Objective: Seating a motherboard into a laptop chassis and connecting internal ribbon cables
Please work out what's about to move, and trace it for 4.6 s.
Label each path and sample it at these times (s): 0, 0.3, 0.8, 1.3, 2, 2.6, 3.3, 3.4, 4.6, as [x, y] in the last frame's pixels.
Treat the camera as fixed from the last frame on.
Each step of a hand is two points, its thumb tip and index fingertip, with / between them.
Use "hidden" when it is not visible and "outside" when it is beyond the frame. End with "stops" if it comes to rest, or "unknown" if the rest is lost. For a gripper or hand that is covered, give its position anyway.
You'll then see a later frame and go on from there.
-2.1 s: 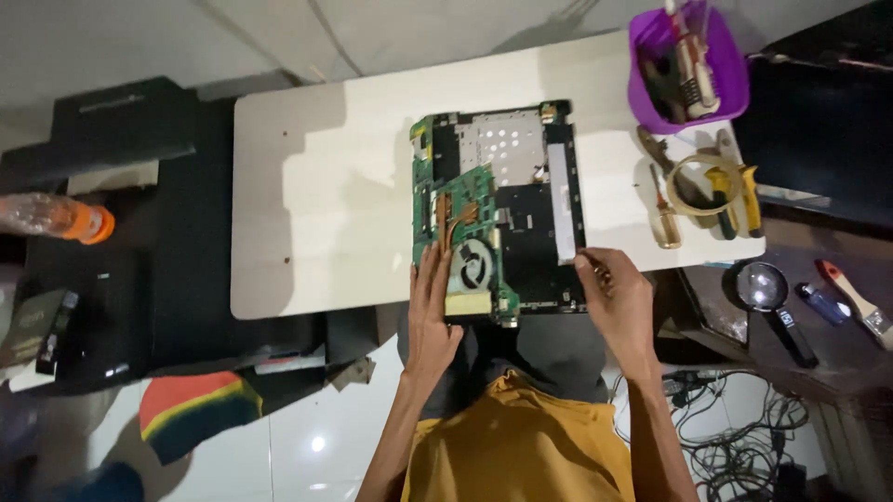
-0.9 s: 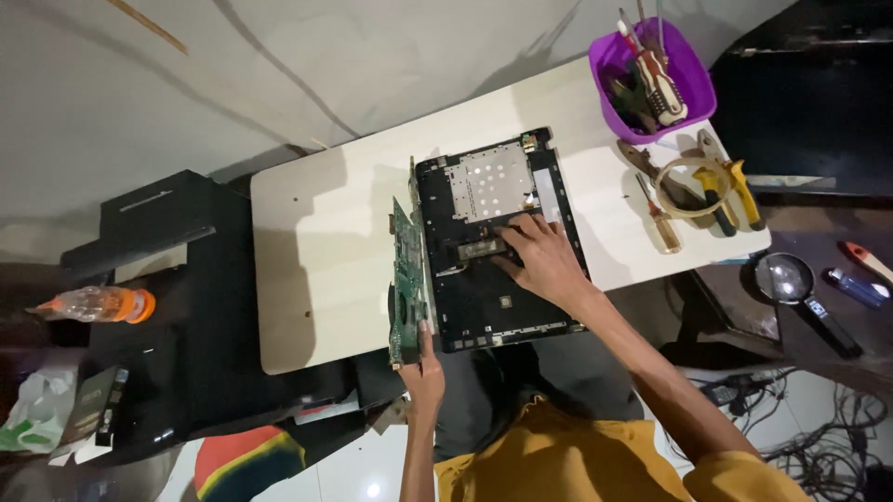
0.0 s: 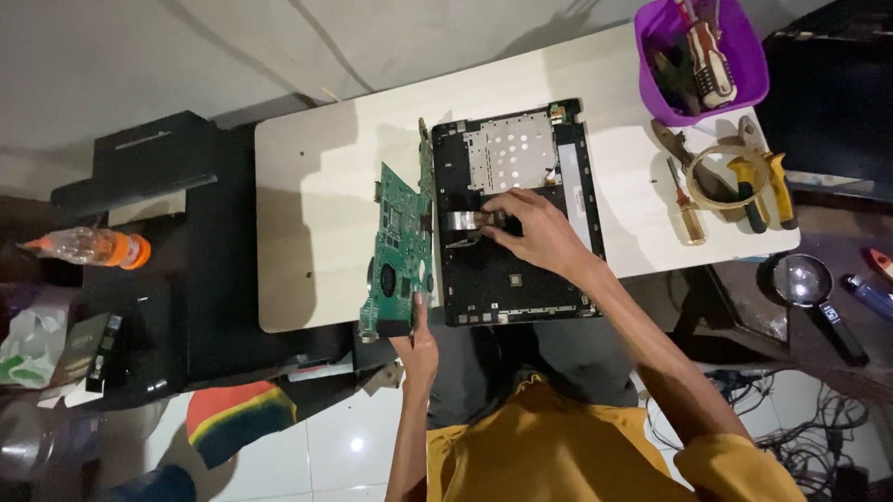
green laptop motherboard: [403, 244] [394, 244] [387, 248] [376, 249] [370, 255] [380, 271] [429, 287] [432, 287] [469, 264]
black laptop chassis: [516, 215] [516, 215] [516, 215] [516, 215] [516, 215] [535, 198] [539, 153] [540, 150] [529, 119]
left hand: [420, 304]/[401, 286] [419, 314]/[398, 300] [422, 319]/[394, 306] [421, 314]/[397, 305] [408, 304]/[382, 316] [407, 313]/[394, 324] [465, 329]/[441, 327] [469, 332]/[442, 327] [536, 295]/[559, 301]
right hand: [486, 230]/[484, 210] [473, 228]/[470, 208] [465, 229]/[460, 214] [493, 219]/[488, 211] [590, 317]/[588, 329] [631, 275]/[632, 262] [663, 192]/[664, 171] [661, 184]/[663, 168] [658, 123]/[653, 102]

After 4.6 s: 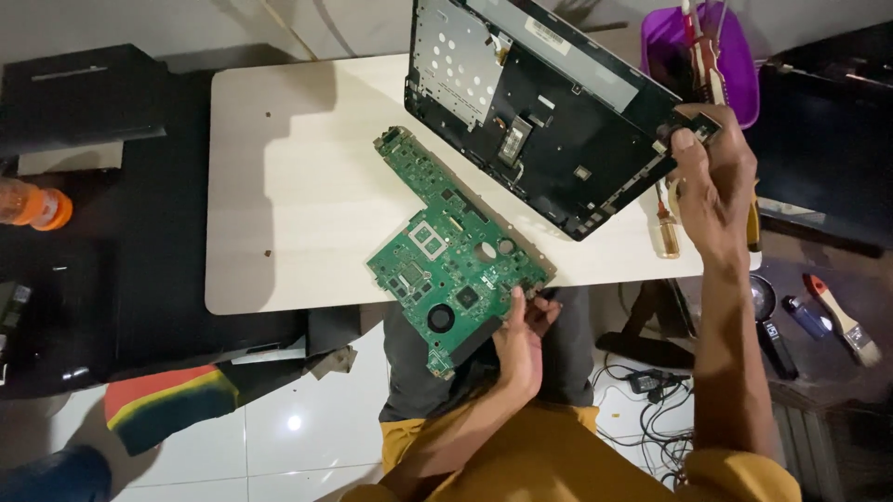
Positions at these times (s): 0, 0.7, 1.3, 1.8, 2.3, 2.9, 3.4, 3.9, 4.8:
green laptop motherboard: [455, 257] [473, 243] [489, 231] [491, 230] [491, 230] [491, 230] [488, 233] [499, 226] [517, 204]
black laptop chassis: [541, 112] [534, 100] [527, 80] [522, 84] [517, 88] [504, 95] [492, 87] [480, 92] [459, 73]
left hand: [517, 294]/[539, 301] [537, 262]/[560, 256] [551, 233]/[581, 227] [569, 254]/[614, 255] [366, 49]/[351, 19] [375, 61]/[392, 60] [377, 50]/[372, 52] [360, 73]/[374, 73] [333, 97]/[345, 106]
right hand: [686, 136]/[675, 113] [688, 108]/[678, 84] [686, 59]/[668, 36] [685, 68]/[669, 43] [686, 81]/[688, 35] [604, 242]/[617, 233] [517, 315]/[541, 304] [549, 301]/[556, 294] [604, 254]/[604, 234]

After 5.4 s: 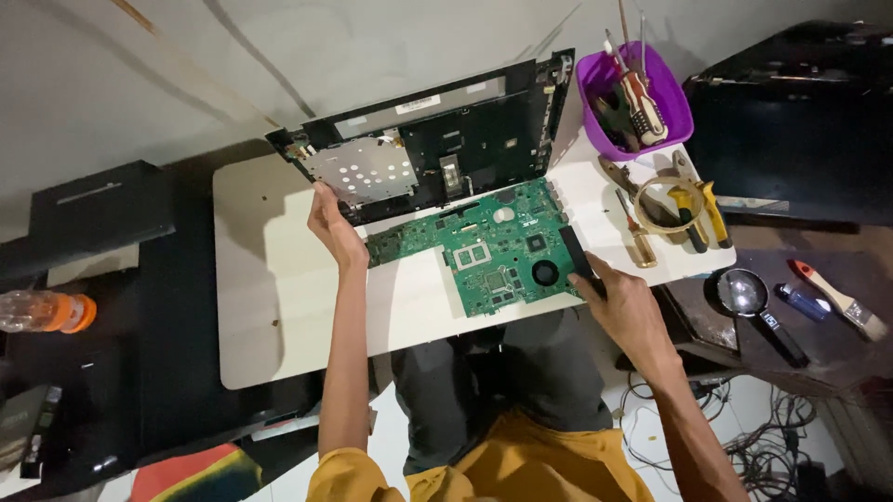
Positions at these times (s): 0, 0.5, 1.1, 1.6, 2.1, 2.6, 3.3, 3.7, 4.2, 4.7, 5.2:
left hand: [323, 188]/[323, 177] [323, 193]/[330, 182] [328, 197]/[351, 204] [332, 195]/[353, 218] [335, 195]/[358, 211] [337, 197]/[357, 198] [334, 194]/[356, 202] [336, 200]/[346, 190] stops
right hand: [577, 279]/[584, 256] [570, 290]/[589, 268] [500, 209]/[490, 193] [479, 192]/[472, 194] [484, 210]/[478, 199] [486, 215]/[480, 202] [485, 215]/[481, 209] [483, 218]/[484, 210] [483, 217]/[487, 207] [485, 212]/[481, 206] [487, 213]/[479, 202]

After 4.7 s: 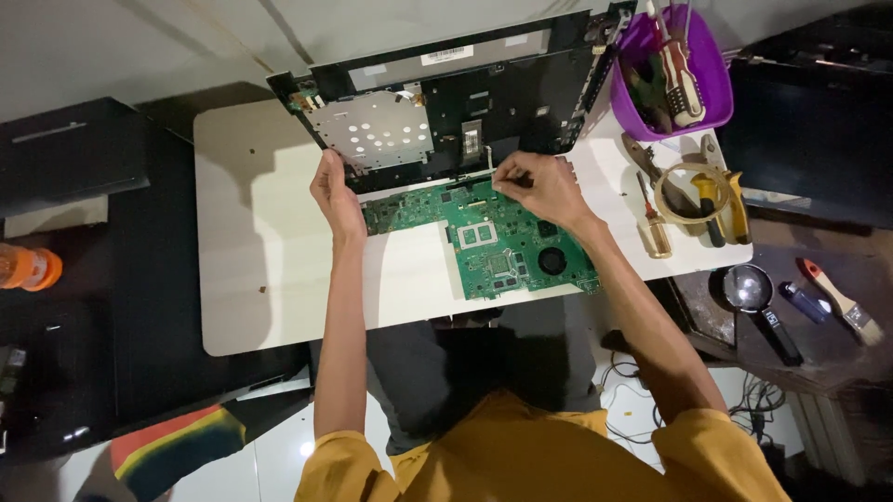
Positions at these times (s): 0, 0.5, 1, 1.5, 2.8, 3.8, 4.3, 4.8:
left hand: [330, 158]/[344, 148] [330, 157]/[343, 147] [329, 152]/[353, 168] [329, 153]/[353, 161] [329, 154]/[354, 164] [331, 159]/[334, 144] stops
right hand: [496, 185]/[492, 177] [499, 186]/[490, 174] [498, 200]/[495, 191] [499, 201]/[498, 193] [498, 195]/[498, 193] [498, 196]/[498, 194] [502, 195]/[492, 189] [499, 195]/[500, 198]

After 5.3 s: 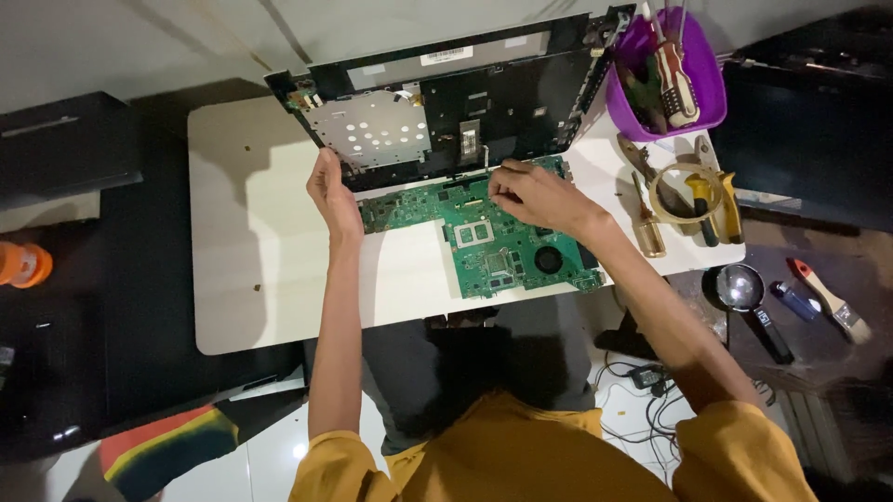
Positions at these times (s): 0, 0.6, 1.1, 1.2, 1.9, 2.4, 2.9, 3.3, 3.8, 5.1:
left hand: [326, 156]/[341, 148] [327, 155]/[343, 147] [328, 157]/[339, 146] [327, 156]/[340, 147] [326, 150]/[349, 172] [324, 149]/[346, 176] [324, 148]/[346, 174] [327, 155]/[350, 155] stops
right hand: [496, 199]/[494, 196] [498, 199]/[497, 192] [460, 207]/[462, 201] [457, 208]/[459, 201] [458, 201]/[459, 203] [454, 199]/[460, 204] [460, 199]/[456, 200] [460, 202]/[459, 203] [457, 207]/[458, 204] [490, 164]/[497, 182]

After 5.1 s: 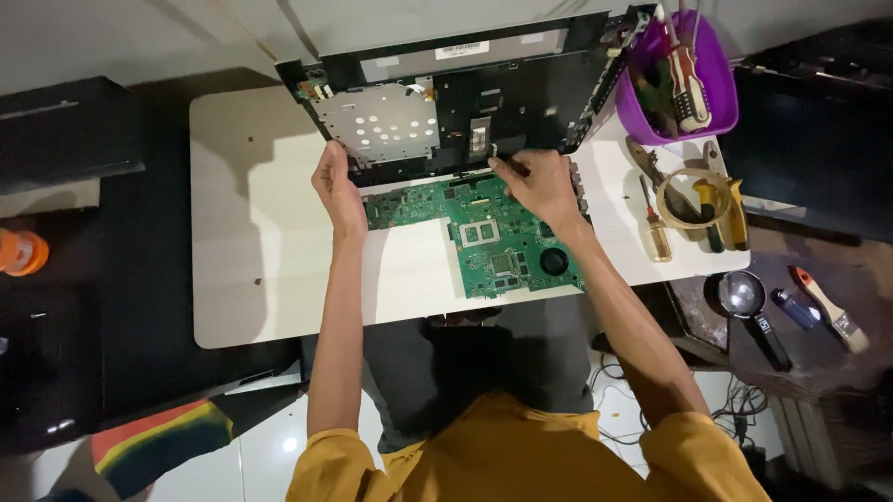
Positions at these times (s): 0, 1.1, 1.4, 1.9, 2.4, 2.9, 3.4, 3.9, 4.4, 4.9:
left hand: [334, 150]/[352, 144] [333, 149]/[348, 141] [332, 148]/[352, 150] [329, 150]/[342, 141] [330, 142]/[328, 138] [324, 148]/[344, 146] [329, 143]/[352, 162] [327, 150]/[344, 143] [326, 154]/[332, 140] [329, 145]/[352, 159]
right hand: [499, 163]/[505, 181] [498, 179]/[504, 169] [491, 184]/[487, 179] [500, 186]/[491, 179] stops

